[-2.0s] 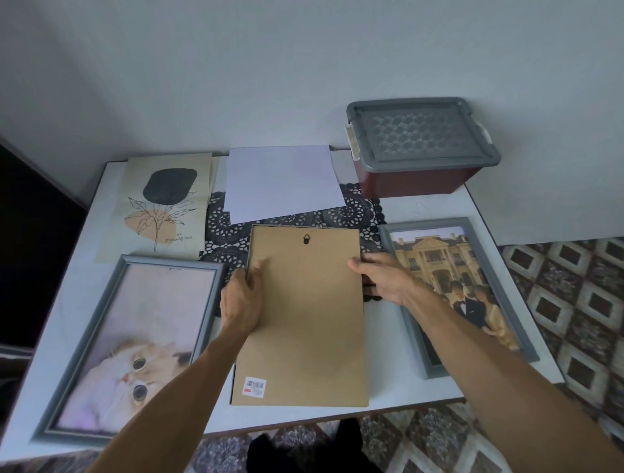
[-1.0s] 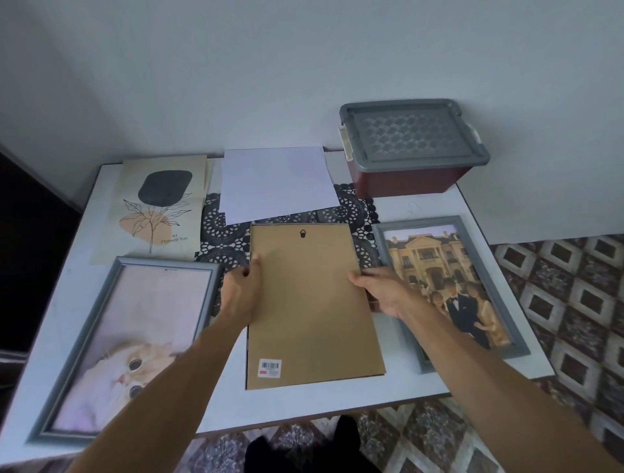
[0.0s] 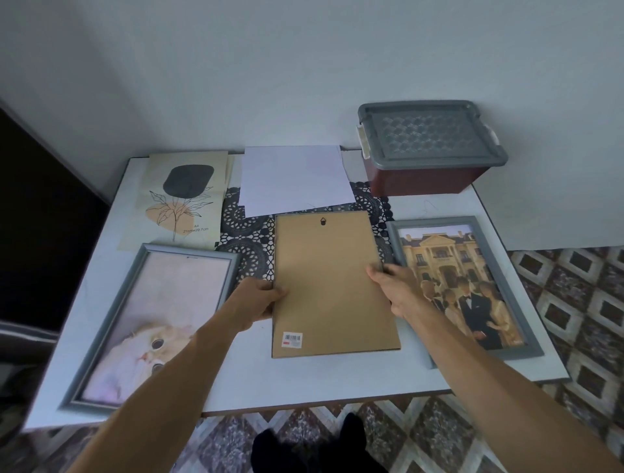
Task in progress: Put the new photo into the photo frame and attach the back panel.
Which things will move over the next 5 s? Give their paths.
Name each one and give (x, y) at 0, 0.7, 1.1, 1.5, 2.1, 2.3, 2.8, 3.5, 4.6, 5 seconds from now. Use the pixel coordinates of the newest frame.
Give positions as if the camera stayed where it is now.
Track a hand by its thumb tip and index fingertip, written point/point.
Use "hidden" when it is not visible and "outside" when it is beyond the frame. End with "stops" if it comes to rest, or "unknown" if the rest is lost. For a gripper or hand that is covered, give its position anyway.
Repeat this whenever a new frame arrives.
gray frame with abstract print: (329, 280) (321, 273) (318, 258) (318, 254) (313, 244) (313, 245) (307, 246) (306, 245) (312, 245) (313, 245)
left hand: (287, 290)/(289, 294) (284, 286)/(280, 286) (295, 283)/(284, 276) (309, 302)/(277, 287) (299, 301)/(294, 293) (300, 295)/(295, 290) (313, 296)/(312, 298) (321, 297)/(318, 299) (314, 303)/(304, 323) (332, 289)/(334, 265)
right hand: (362, 267)/(365, 270) (355, 286)/(358, 284) (356, 304)/(364, 289) (355, 293)/(362, 292) (333, 295)/(342, 289) (333, 292)/(341, 291) (331, 295)/(341, 289) (328, 290)/(333, 290) (350, 274)/(352, 284) (355, 273)/(354, 279)

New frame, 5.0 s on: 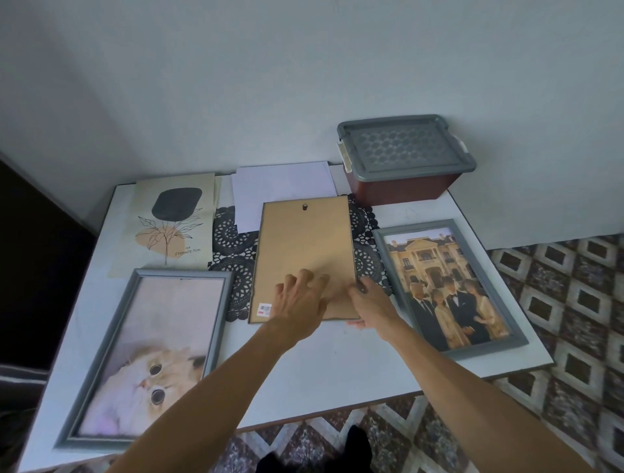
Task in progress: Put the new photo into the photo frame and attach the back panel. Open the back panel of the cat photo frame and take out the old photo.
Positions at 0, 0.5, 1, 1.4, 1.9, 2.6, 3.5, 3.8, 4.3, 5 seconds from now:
gray frame with abstract print: (305, 257) (304, 263) (307, 268) (305, 264) (284, 227) (314, 253) (427, 286) (427, 288) (430, 290) (448, 279)
left hand: (327, 297)/(327, 274) (331, 299)/(328, 273) (330, 304)/(325, 271) (332, 280)/(315, 272) (304, 205)/(283, 220) (264, 251)/(263, 258) (406, 281)/(390, 286) (406, 286)/(388, 272) (405, 281)/(388, 269) (240, 298)/(245, 296)
right hand: (347, 280)/(346, 286) (340, 294)/(341, 298) (343, 288)/(343, 288) (346, 280)/(341, 279) (311, 229)/(308, 231) (353, 252)/(363, 241) (493, 280)/(487, 284) (493, 283)/(489, 285) (481, 275)/(479, 262) (280, 297)/(276, 301)

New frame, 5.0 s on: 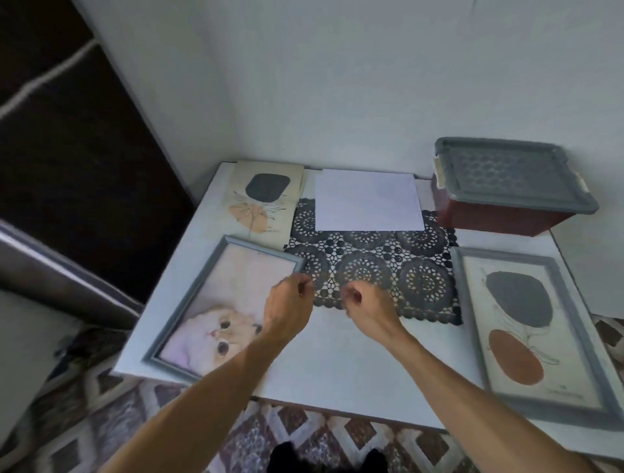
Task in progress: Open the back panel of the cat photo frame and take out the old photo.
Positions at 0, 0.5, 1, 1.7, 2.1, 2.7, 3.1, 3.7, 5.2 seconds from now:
gray cat photo frame: (228, 309) (239, 315) (240, 318) (310, 298) (382, 258) (348, 313) (336, 328) (342, 327) (342, 338)
brown back panel of cat frame: hidden hidden hidden hidden hidden (347, 314) (333, 328) (343, 324) (339, 323)
left hand: (309, 283)/(312, 283) (180, 299)/(179, 289) (181, 297)/(176, 301) (251, 287)/(252, 297) (329, 249)/(334, 274) (300, 268)/(311, 280) (281, 273)/(295, 281) (317, 258)/(317, 270) (327, 249)/(327, 251)
right hand: (345, 293)/(339, 296) (274, 299)/(280, 310) (268, 300)/(275, 307) (343, 296)/(358, 271) (390, 238)/(381, 215) (303, 300)/(305, 282) (391, 292)/(399, 288) (400, 278)/(394, 285) (340, 246)/(337, 246)

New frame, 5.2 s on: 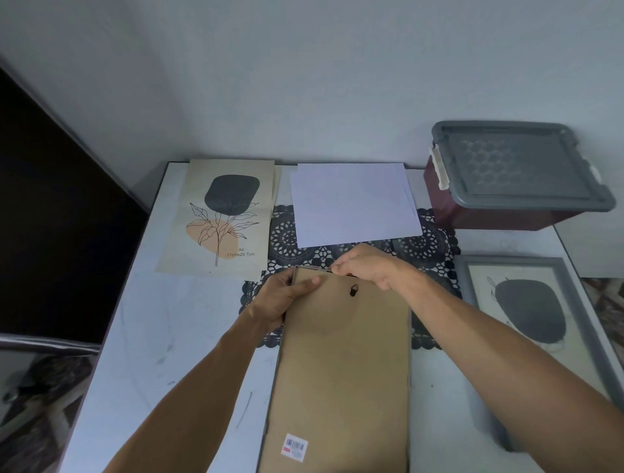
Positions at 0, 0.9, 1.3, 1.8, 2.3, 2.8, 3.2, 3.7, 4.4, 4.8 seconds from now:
gray cat photo frame: (343, 371) (341, 364) (328, 359) (328, 360) (332, 365) (330, 366) (327, 367) (330, 365) (332, 369) (336, 370)
brown back panel of cat frame: (343, 371) (341, 364) (328, 359) (328, 360) (332, 365) (330, 366) (327, 367) (330, 365) (332, 369) (336, 370)
left hand: (320, 281)/(319, 279) (296, 249)/(315, 264) (276, 249)/(289, 264) (336, 268)/(322, 261) (337, 279)/(320, 265) (339, 278)/(329, 274) (337, 276)/(325, 274) (343, 265)/(324, 269) (330, 266)/(318, 272) (338, 273)/(329, 278)
right hand: (334, 270)/(330, 268) (330, 270)/(328, 269) (360, 262)/(369, 277) (360, 261)/(358, 266) (358, 264)/(358, 266) (358, 274)/(357, 277) (355, 272)/(355, 277) (356, 271)/(357, 273) (372, 291)/(361, 267) (378, 278)/(370, 272)

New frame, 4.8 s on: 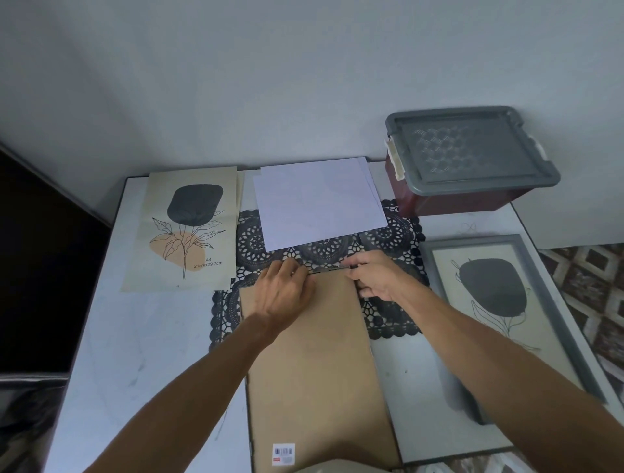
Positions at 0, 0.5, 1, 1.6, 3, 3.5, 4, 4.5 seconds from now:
gray cat photo frame: (312, 369) (306, 358) (307, 349) (307, 336) (321, 339) (322, 343) (326, 348) (328, 344)
brown back panel of cat frame: (312, 369) (306, 357) (307, 348) (307, 334) (321, 337) (322, 341) (325, 343) (327, 335)
left hand: (306, 273)/(298, 278) (303, 274)/(296, 262) (304, 269)/(292, 258) (308, 259)/(293, 244) (321, 246)/(314, 246) (328, 257)/(323, 246) (325, 253)/(318, 248) (275, 253)/(271, 246)
right hand: (346, 274)/(339, 268) (343, 268)/(343, 259) (349, 274)/(345, 261) (352, 261)/(345, 255) (358, 247)/(346, 251) (333, 257)/(344, 241) (342, 246)/(343, 251) (362, 242)/(361, 245)

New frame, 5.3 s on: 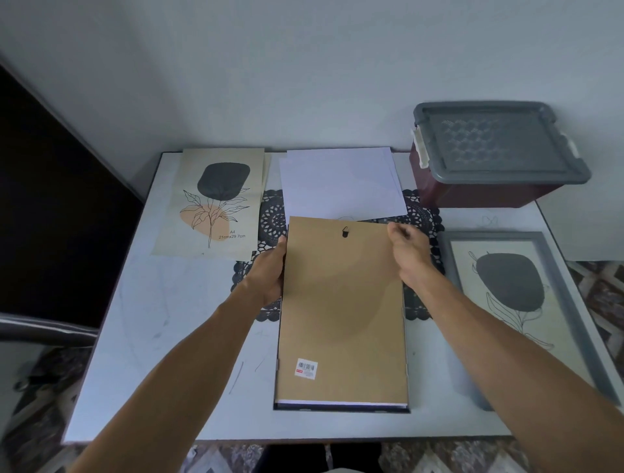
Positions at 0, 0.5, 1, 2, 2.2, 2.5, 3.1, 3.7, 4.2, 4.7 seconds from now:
gray cat photo frame: (342, 316) (339, 310) (343, 301) (345, 299) (342, 297) (339, 298) (345, 292) (346, 294) (356, 300) (362, 307)
brown back panel of cat frame: (342, 306) (340, 300) (343, 291) (345, 289) (342, 287) (339, 288) (344, 282) (346, 285) (358, 292) (363, 298)
left hand: (287, 238)/(304, 252) (280, 253)/(296, 265) (285, 259)/(299, 273) (280, 253)/(289, 268) (284, 245)/(289, 256) (276, 252)/(279, 256) (289, 248)/(282, 242) (290, 253)/(284, 243) (301, 260)/(295, 252) (302, 269)/(299, 266)
right hand: (391, 221)/(387, 226) (384, 241)/(381, 239) (397, 261)/(384, 261) (402, 252)/(390, 255) (398, 258)/(392, 256) (393, 281)/(387, 271) (402, 271)/(402, 265) (394, 271)/(397, 261) (405, 261)/(404, 284) (417, 267)/(410, 283)

